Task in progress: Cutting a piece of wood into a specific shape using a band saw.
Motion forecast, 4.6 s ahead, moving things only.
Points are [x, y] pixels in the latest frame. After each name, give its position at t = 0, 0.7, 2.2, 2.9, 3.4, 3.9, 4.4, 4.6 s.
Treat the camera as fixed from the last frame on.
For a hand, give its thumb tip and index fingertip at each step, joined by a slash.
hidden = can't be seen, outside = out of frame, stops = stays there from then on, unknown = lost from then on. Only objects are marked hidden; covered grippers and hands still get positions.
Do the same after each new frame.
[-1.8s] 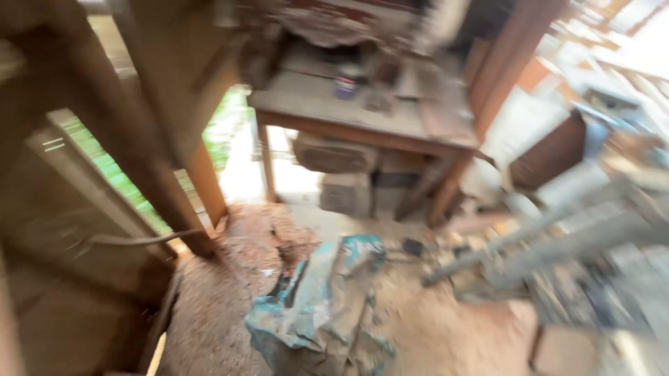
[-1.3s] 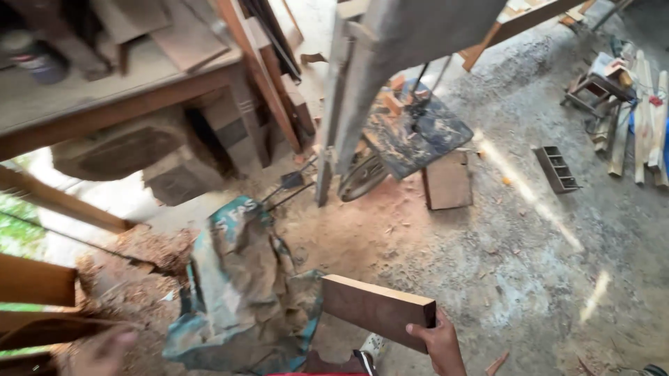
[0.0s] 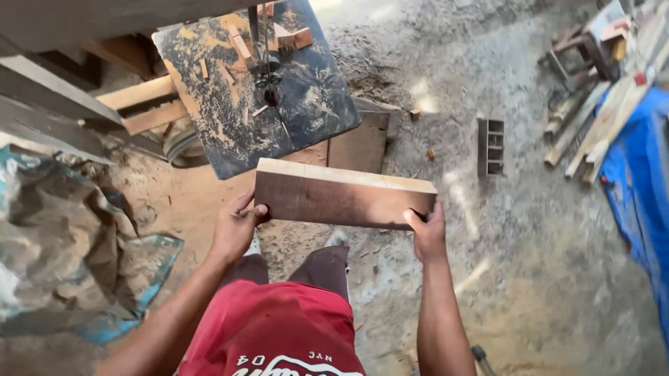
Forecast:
dark brown wooden board: [345, 195] [330, 176] [326, 156] stops
left hand: [263, 203]/[256, 179] [267, 183]/[266, 173] [267, 169]/[265, 160] [268, 167]/[267, 159] stops
right hand: [408, 209]/[424, 185] [364, 201]/[405, 168] [364, 190]/[369, 137] stops

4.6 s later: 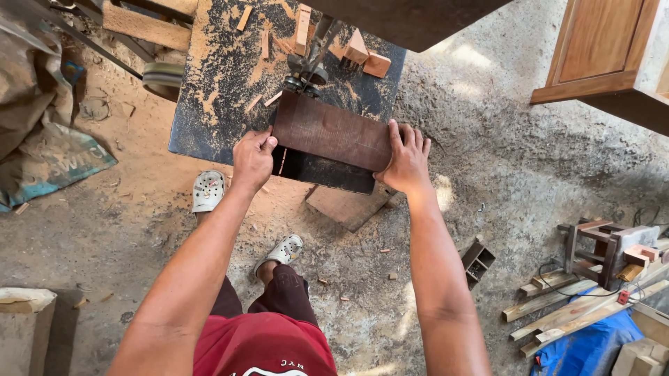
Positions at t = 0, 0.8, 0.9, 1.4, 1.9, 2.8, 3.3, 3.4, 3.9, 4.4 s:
left hand: [274, 138]/[272, 127] [274, 136]/[272, 128] [275, 135]/[271, 129] [275, 137]/[266, 140] [270, 124]/[262, 127] [278, 129]/[271, 134] [275, 129]/[269, 134] [274, 127]/[267, 133] [275, 124]/[269, 140] [275, 123]/[268, 135]
right hand: [376, 179]/[394, 120] [375, 177]/[394, 118] [371, 176]/[395, 116] [358, 172]/[387, 116] [358, 166]/[381, 105] stops

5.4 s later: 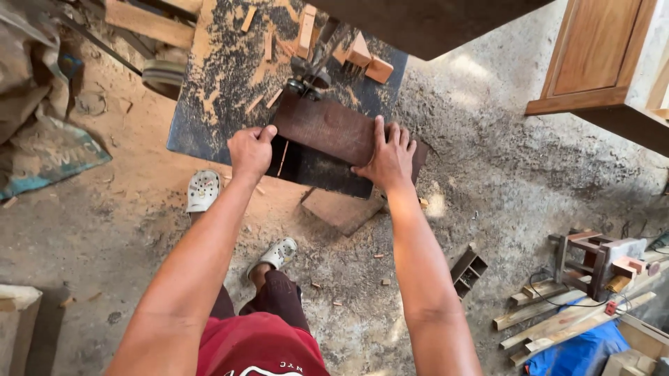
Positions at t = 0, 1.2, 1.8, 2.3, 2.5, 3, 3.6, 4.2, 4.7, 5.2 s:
left hand: [273, 124]/[264, 141] [272, 121]/[265, 135] [275, 125]/[266, 131] [275, 119]/[265, 128] [273, 124]/[263, 134] [275, 120]/[265, 135] [277, 126]/[268, 138] [278, 123]/[269, 137] [279, 122]/[270, 137] [279, 122]/[273, 128]

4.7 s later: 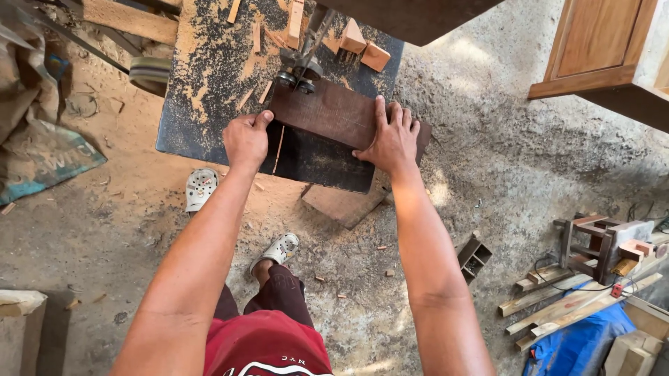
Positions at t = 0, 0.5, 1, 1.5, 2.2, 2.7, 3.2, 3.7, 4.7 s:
dark brown wooden board: [347, 119] [348, 119] [349, 119] [349, 118] [350, 115] [349, 114] [347, 128] [338, 152] [322, 139]
left hand: [271, 112]/[263, 129] [272, 112]/[265, 119] [273, 113]/[268, 119] [273, 113]/[268, 119] [274, 113]/[268, 126] [273, 114]/[268, 122] [270, 130]/[261, 142] [262, 158]/[255, 166] [252, 146]/[241, 122]
right hand: [356, 159]/[382, 98] [356, 159]/[382, 97] [357, 158]/[382, 97] [358, 158]/[382, 97] [360, 154]/[382, 92] [359, 153]/[381, 91] [358, 168]/[379, 108] [351, 188]/[371, 129] [336, 176]/[355, 115]

